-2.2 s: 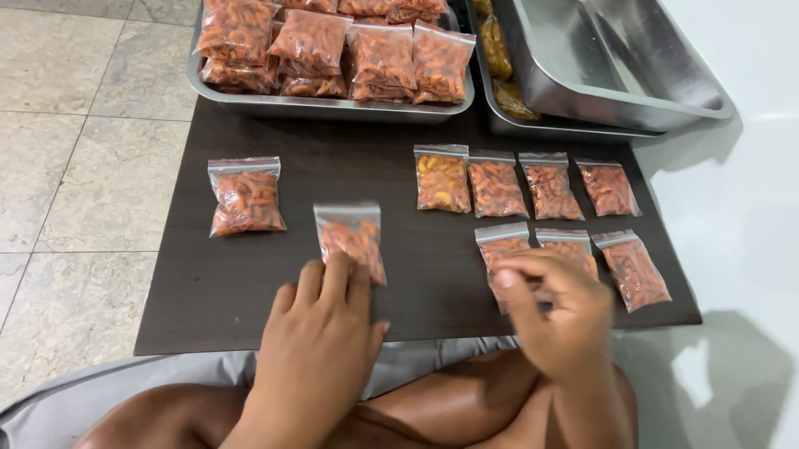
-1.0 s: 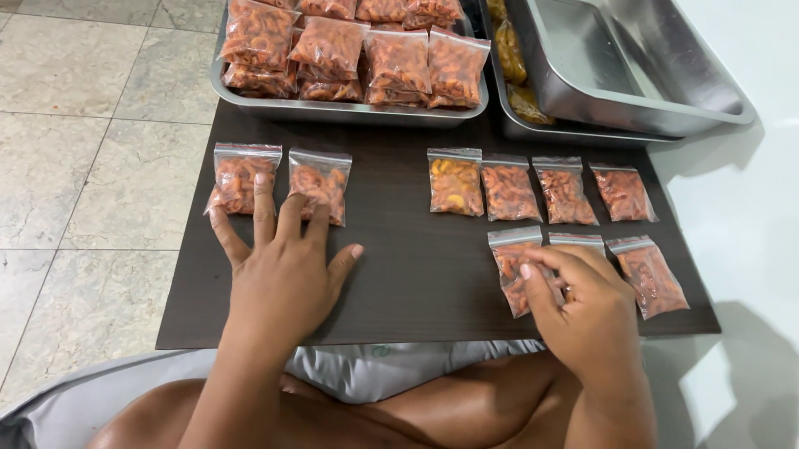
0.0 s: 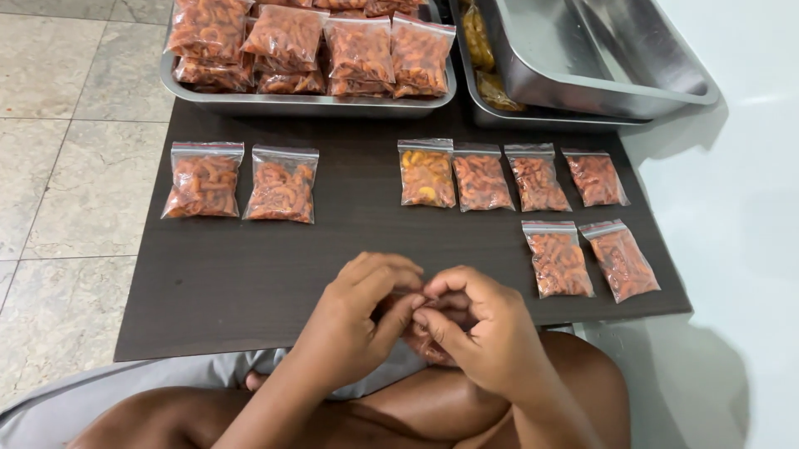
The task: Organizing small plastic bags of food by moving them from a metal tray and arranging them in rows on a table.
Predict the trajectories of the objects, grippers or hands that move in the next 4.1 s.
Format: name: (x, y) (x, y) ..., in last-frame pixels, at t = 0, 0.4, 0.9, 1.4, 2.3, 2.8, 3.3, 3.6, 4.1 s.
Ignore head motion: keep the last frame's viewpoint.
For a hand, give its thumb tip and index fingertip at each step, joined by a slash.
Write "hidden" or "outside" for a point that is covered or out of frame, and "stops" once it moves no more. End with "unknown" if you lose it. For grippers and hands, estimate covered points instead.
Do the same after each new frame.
zip bag of orange-red snacks: (424, 332) (419, 326) (419, 315) (406, 332) (253, 295) (241, 273) (208, 284) stops
zip bag of orange-red snacks: (558, 259) (558, 259) (558, 259) (558, 259) (558, 259) (555, 261) (496, 257) (432, 286) (416, 304)
left hand: (414, 303)/(417, 292) (407, 297)/(402, 299) (378, 303)/(375, 298) (387, 315)/(380, 310) (205, 270)/(210, 273) (234, 296)/(231, 291) (320, 279)/(311, 277) (397, 303)/(423, 270) (414, 301)/(421, 295)
right hand: (426, 321)/(426, 294) (429, 298)/(425, 296) (450, 282)/(444, 281) (412, 313)/(414, 303) (492, 264)/(492, 258) (573, 248)/(584, 230) (484, 284)/(493, 249) (431, 312)/(426, 286) (429, 306)/(433, 287)

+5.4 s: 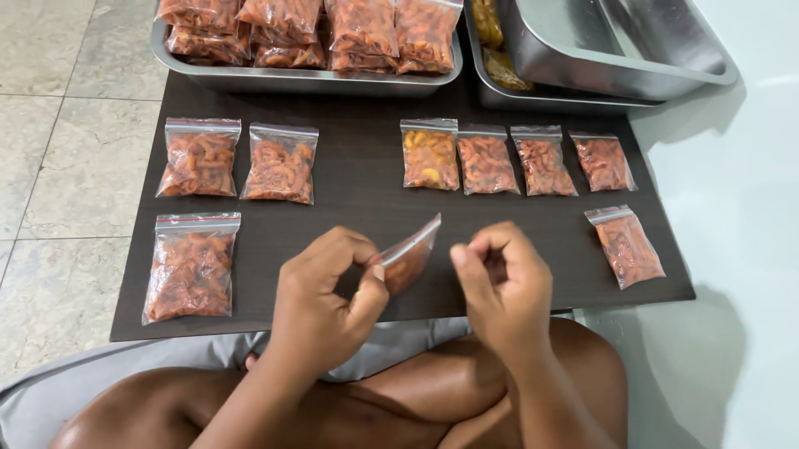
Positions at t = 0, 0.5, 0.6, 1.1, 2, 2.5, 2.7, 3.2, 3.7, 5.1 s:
zip bag of orange-red snacks: (407, 258) (417, 287) (414, 300) (411, 301) (402, 266) (371, 217) (342, 177) (357, 166) stops
zip bag of yellow-orange snacks: (429, 155) (429, 155) (429, 155) (429, 155) (429, 155) (429, 155) (429, 155) (426, 148) (428, 246) (417, 292)
left hand: (377, 273)/(382, 278) (390, 272)/(388, 240) (392, 272)/(396, 266) (400, 275)/(406, 271) (385, 238)/(386, 235) (321, 230)/(318, 207) (358, 262)/(360, 210) (406, 253)/(369, 190) (419, 252)/(403, 203) (406, 266)/(405, 267)
right hand: (453, 251)/(464, 250) (426, 283)/(423, 273) (423, 285)/(420, 269) (421, 278)/(417, 270) (455, 248)/(449, 241) (370, 312)/(371, 250) (369, 277)/(362, 218) (429, 237)/(421, 181) (461, 307)/(427, 273) (443, 259)/(447, 263)

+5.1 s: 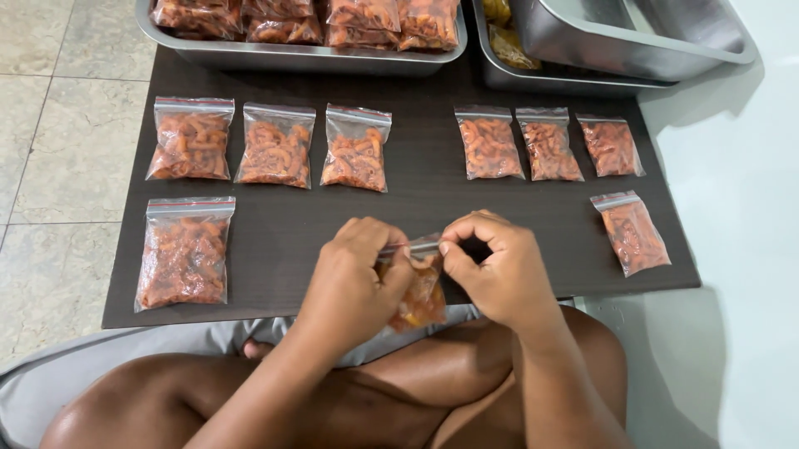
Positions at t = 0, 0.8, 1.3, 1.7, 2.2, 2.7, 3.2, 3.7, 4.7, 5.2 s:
zip bag of yellow-orange snacks: (416, 284) (423, 263) (401, 224) (416, 281) (419, 287) (419, 285) (347, 246) (303, 244) (286, 253) (286, 253)
zip bag of orange-red snacks: (632, 233) (632, 233) (632, 233) (632, 233) (632, 233) (632, 233) (632, 233) (632, 230) (471, 307) (442, 304)
left hand: (404, 257)/(404, 257) (389, 233)/(382, 199) (416, 289)/(429, 247) (398, 267)/(398, 258) (405, 267)/(407, 260) (398, 271)/(405, 264) (331, 226)/(299, 170) (324, 299)/(322, 284) (441, 296)/(447, 283) (424, 295)/(429, 285)
right hand: (443, 249)/(447, 253) (464, 233)/(459, 234) (417, 280)/(411, 234) (429, 267)/(421, 259) (436, 271)/(436, 258) (446, 264)/(445, 256) (525, 222)/(523, 212) (613, 248)/(648, 223) (471, 283)/(451, 258) (450, 286)/(446, 281)

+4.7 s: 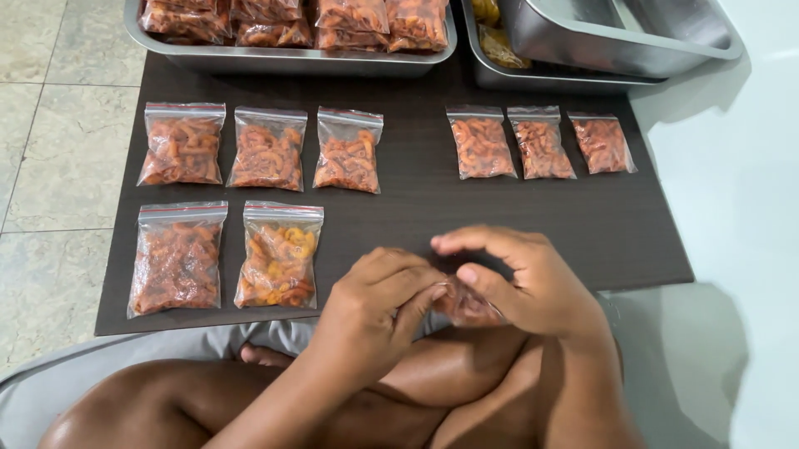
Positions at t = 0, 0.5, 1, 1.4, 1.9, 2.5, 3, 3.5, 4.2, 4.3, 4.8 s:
zip bag of orange-red snacks: (464, 303) (438, 299) (411, 293) (419, 264) (409, 230) (424, 287) (428, 277) (389, 262) (365, 235) (360, 246) (360, 246)
zip bag of orange-red snacks: (481, 143) (481, 143) (481, 143) (481, 143) (481, 143) (481, 143) (481, 143) (481, 143) (486, 165) (482, 185) (466, 292)
left hand: (435, 292)/(441, 279) (419, 291)/(423, 282) (385, 280)/(390, 269) (363, 281)/(367, 276) (412, 282)/(427, 263) (408, 278)/(412, 267) (400, 266)/(400, 263) (362, 240)/(350, 220) (408, 280)/(403, 254) (443, 299)/(446, 276) (429, 305)/(429, 257)
right hand: (466, 278)/(445, 254) (445, 282)/(441, 277) (436, 262)/(431, 261) (457, 243)/(456, 236) (444, 257)/(434, 249) (445, 280)/(435, 275) (466, 261)/(459, 257) (476, 260)/(469, 258) (462, 220)/(493, 158) (466, 229)/(489, 176) (485, 297)/(486, 286)

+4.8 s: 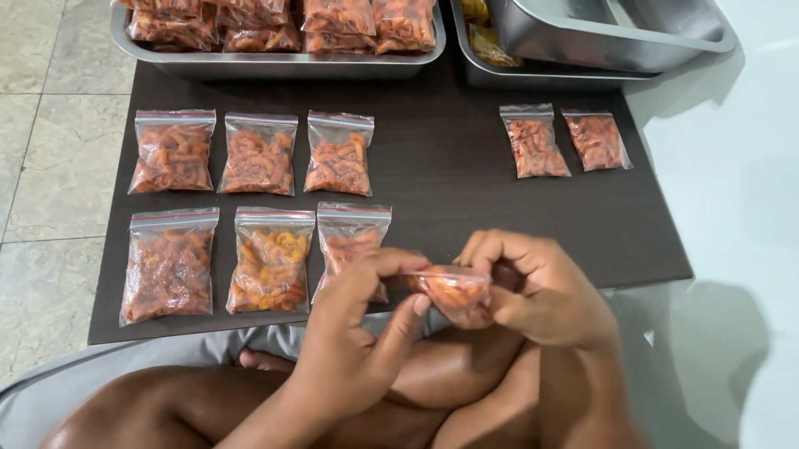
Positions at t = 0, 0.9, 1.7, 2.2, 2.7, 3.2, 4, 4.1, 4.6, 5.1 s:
zip bag of orange-red snacks: (454, 294) (436, 327) (447, 325) (446, 342) (463, 322) (420, 289) (439, 377) (446, 373) (453, 368) (417, 309)
left hand: (422, 307)/(421, 261) (424, 327)/(429, 319) (395, 329)/(399, 318) (418, 342)/(418, 329) (406, 338)/(409, 328) (440, 343)/(452, 316) (399, 349)/(403, 337) (392, 346)/(396, 337) (417, 359)/(422, 346) (375, 327)/(378, 313)
right hand: (478, 299)/(479, 289) (452, 322)/(455, 319) (503, 304)/(492, 300) (465, 335)/(450, 325) (514, 296)/(504, 286) (454, 371)/(438, 309) (475, 336)/(455, 334) (490, 328)/(469, 329) (455, 356)/(450, 342) (533, 271)/(522, 246)

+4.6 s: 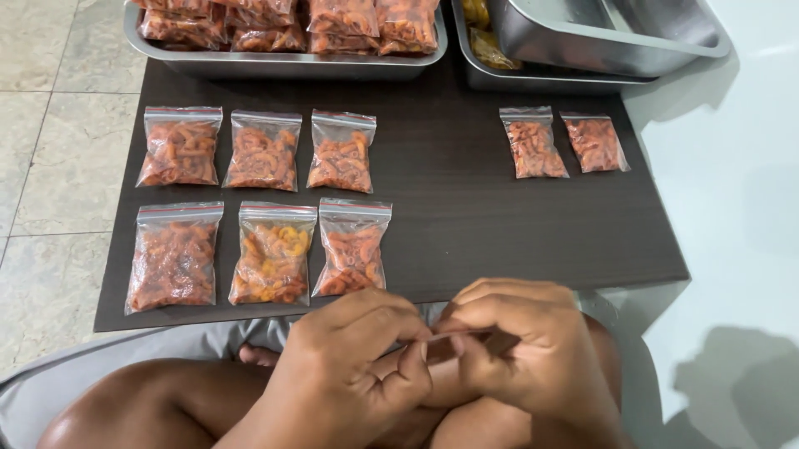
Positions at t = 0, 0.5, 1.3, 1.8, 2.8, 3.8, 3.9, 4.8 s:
zip bag of orange-red snacks: (447, 350) (416, 295) (456, 180) (425, 156) stops
zip bag of orange-red snacks: (533, 142) (533, 142) (533, 142) (533, 142) (472, 233) (443, 322) (437, 328) (408, 282)
left hand: (416, 350)/(421, 338) (375, 319)/(378, 306) (282, 262)/(304, 258) (423, 358)/(435, 351) (437, 315)/(412, 241) (411, 340)/(427, 319) (405, 340)/(418, 321) (376, 338)/(381, 323)
right hand: (453, 349)/(449, 335) (531, 268)/(520, 243) (481, 200)/(481, 189) (429, 243)/(421, 206) (473, 278)/(478, 264) (464, 328)/(471, 329) (478, 325)/(483, 328) (538, 281)/(536, 271)

